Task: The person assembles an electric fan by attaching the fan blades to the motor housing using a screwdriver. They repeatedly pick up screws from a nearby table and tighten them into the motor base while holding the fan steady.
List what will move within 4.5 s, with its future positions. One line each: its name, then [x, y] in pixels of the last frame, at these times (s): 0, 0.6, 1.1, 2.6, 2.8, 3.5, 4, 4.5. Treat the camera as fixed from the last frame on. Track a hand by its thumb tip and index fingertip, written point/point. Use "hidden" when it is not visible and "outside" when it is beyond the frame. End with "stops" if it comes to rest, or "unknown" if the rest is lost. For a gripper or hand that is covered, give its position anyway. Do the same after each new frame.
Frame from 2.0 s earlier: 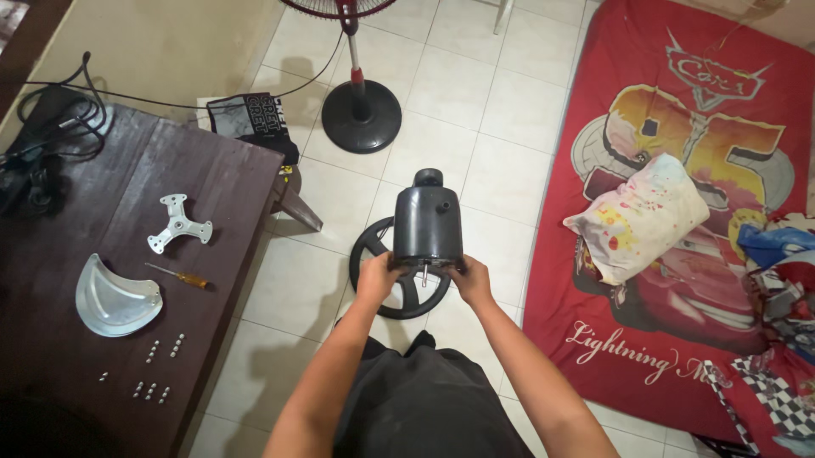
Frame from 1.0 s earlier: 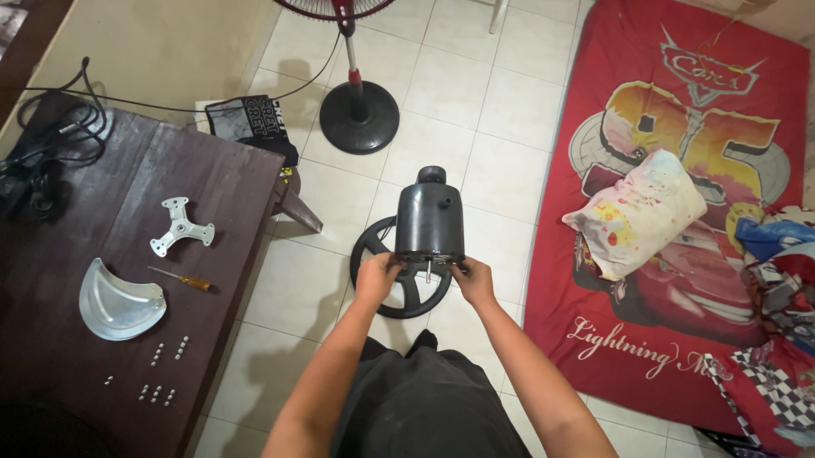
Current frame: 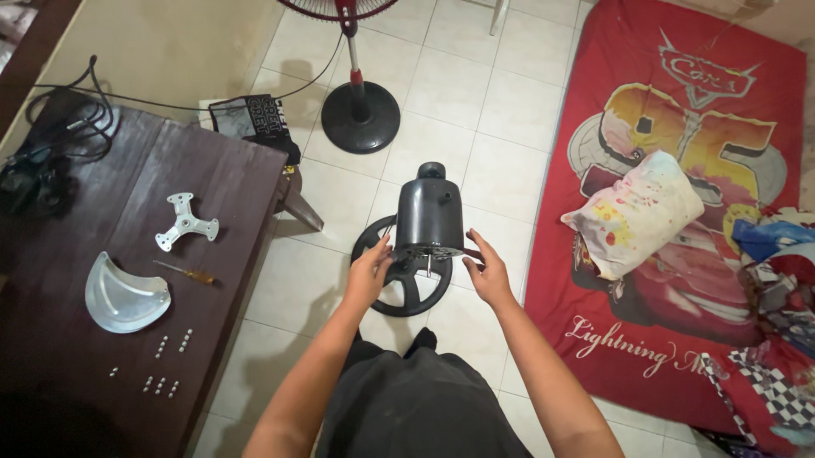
screwdriver with amber handle: [187, 272] [187, 272] [187, 272] [173, 277] [182, 276] [145, 329] [138, 332] [145, 318]
left hand: [390, 259]/[388, 233] [352, 308]/[348, 286] [236, 393]/[229, 377] [132, 343]/[126, 336] [118, 352]/[112, 345] [89, 386]/[83, 379] [95, 391]/[91, 383] [73, 389]/[64, 376]
right hand: [465, 260]/[472, 231] [438, 287]/[435, 284] [306, 345]/[300, 342] [180, 291]/[186, 273] [188, 286]/[193, 274] [137, 335]/[146, 328] [137, 339]/[137, 334] [139, 334]/[141, 329]

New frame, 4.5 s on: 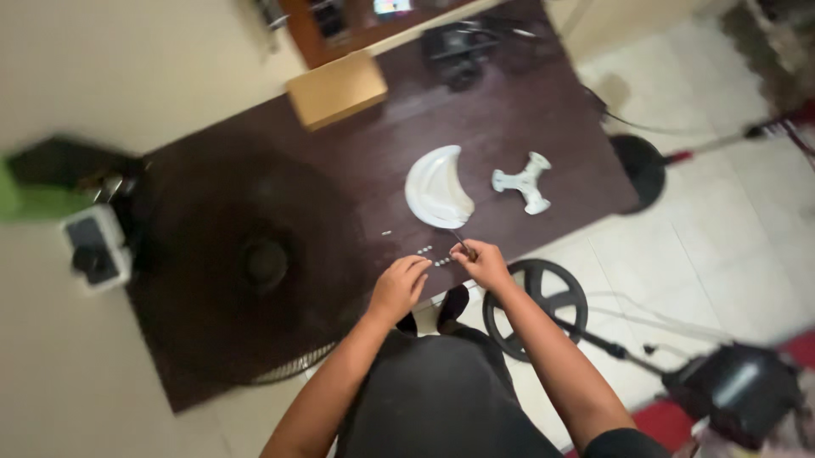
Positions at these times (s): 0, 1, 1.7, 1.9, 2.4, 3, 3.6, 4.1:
screwdriver with amber handle: [463, 246] [675, 444] outside outside [748, 453] outside [764, 450] [768, 452]
black fan motor housing: [741, 392] [741, 392] [741, 392] [741, 392] [741, 392] [741, 392] [778, 368] [787, 373]
left hand: [424, 277]/[429, 263] [658, 448]/[656, 437] [692, 403]/[692, 405] [707, 397]/[709, 404] [723, 390]/[726, 400] [730, 394]/[729, 400] [734, 390]/[729, 394] [742, 395]/[739, 398]
right hand: [455, 256]/[457, 252] [643, 431]/[638, 430] outside/[681, 452] outside/[696, 444] [717, 452]/[718, 434] [733, 451]/[732, 435] [736, 438]/[737, 425] [738, 439]/[741, 426]

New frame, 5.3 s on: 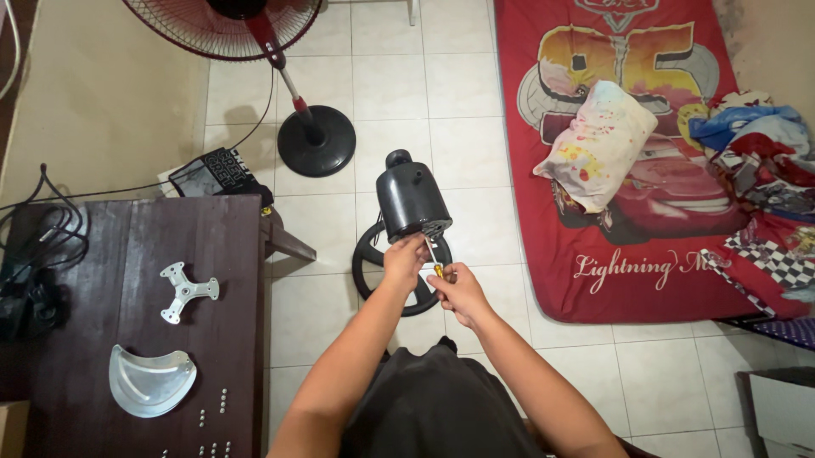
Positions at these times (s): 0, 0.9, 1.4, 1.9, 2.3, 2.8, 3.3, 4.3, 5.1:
left hand: [421, 238]/[421, 235] [425, 244]/[422, 237] [423, 244]/[420, 237] [414, 240]/[422, 243] [421, 237]/[423, 241] [421, 229]/[427, 239] [424, 232]/[435, 241] stops

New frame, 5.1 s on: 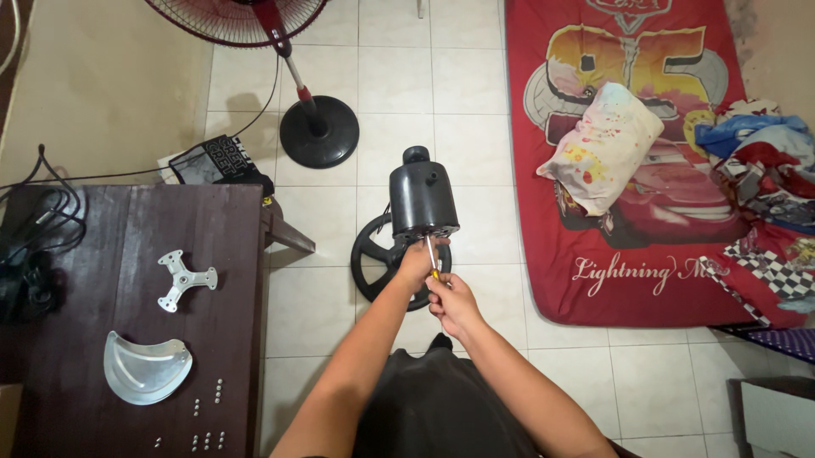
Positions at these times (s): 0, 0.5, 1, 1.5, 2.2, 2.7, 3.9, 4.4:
left hand: [434, 235]/[448, 243] [438, 237]/[452, 244] [435, 237]/[449, 244] [435, 239]/[448, 245] [432, 241]/[435, 256] [424, 241]/[435, 241] [430, 245]/[435, 257] [431, 248]/[435, 261]
right hand: [429, 276]/[434, 279] [436, 275]/[439, 277] [435, 274]/[436, 277] [434, 275]/[435, 280] [438, 274]/[430, 280] [438, 272]/[436, 253] [440, 267]/[434, 265] [439, 269]/[436, 261]

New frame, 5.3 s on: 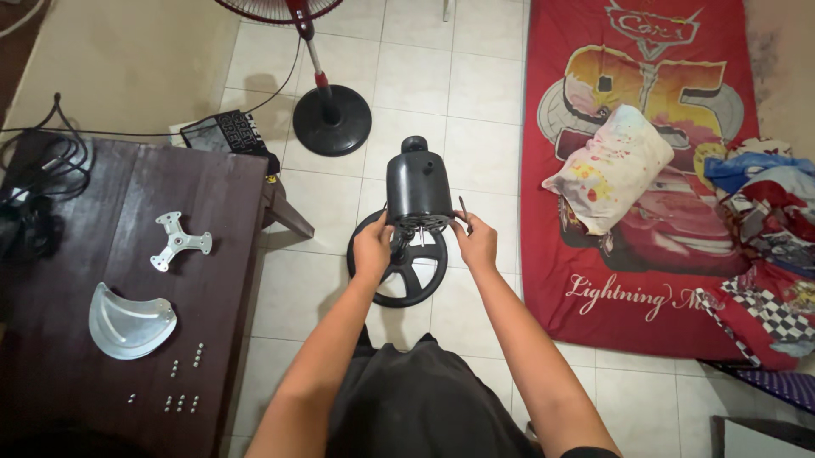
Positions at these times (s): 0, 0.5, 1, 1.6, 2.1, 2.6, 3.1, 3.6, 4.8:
screwdriver with amber handle: [466, 218] [464, 217] [465, 217] [456, 240] [451, 232] [454, 230] [459, 227] [456, 222] [446, 223]
black fan motor housing: [418, 187] [419, 187] [421, 188] [427, 184] [448, 163] [445, 161] [451, 168] [447, 165] [438, 165]
left hand: [391, 226]/[386, 211] [392, 225]/[387, 214] [391, 224]/[390, 213] [400, 227]/[387, 195] [417, 201]/[405, 173] [418, 193]/[405, 173] [421, 195]/[433, 200] [417, 191]/[426, 198] [407, 194]/[423, 206]
right hand: [452, 222]/[456, 211] [455, 221]/[457, 216] [455, 222]/[458, 218] [440, 240]/[452, 237] [441, 224]/[440, 231] [441, 221]/[437, 227] [442, 219]/[442, 235] [440, 219]/[439, 226] [437, 218]/[435, 222]

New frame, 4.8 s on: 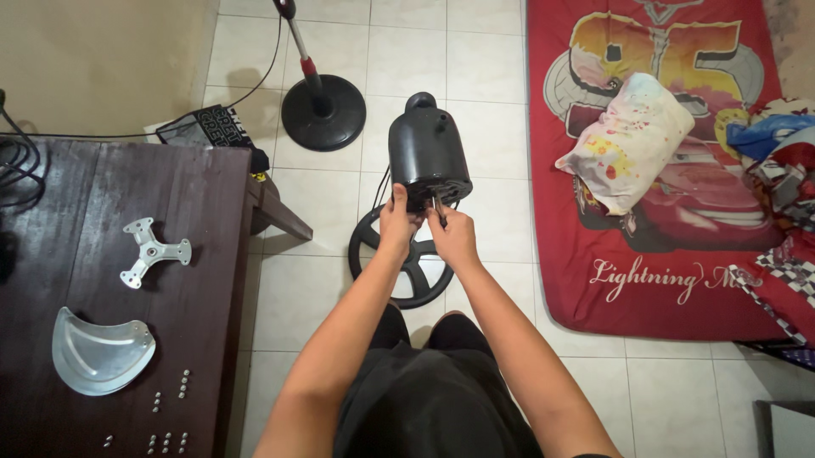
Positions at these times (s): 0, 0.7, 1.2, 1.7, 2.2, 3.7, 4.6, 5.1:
screwdriver with amber handle: [441, 215] [433, 214] [432, 217] [431, 227] [476, 220] [477, 234] [176, 400] [171, 394]
black fan motor housing: [428, 153] [426, 155] [424, 156] [417, 167] [422, 184] [406, 210] stops
left hand: [396, 186]/[415, 198] [392, 187]/[409, 203] [392, 185]/[407, 201] [389, 199]/[403, 207] [399, 223]/[385, 200] [361, 257]/[365, 266] outside outside
right hand: [430, 210]/[429, 214] [425, 213]/[426, 220] [423, 213]/[422, 216] [420, 224]/[424, 228] [456, 223]/[464, 199] [461, 233]/[459, 240] [172, 405]/[180, 400] [178, 396]/[173, 394]

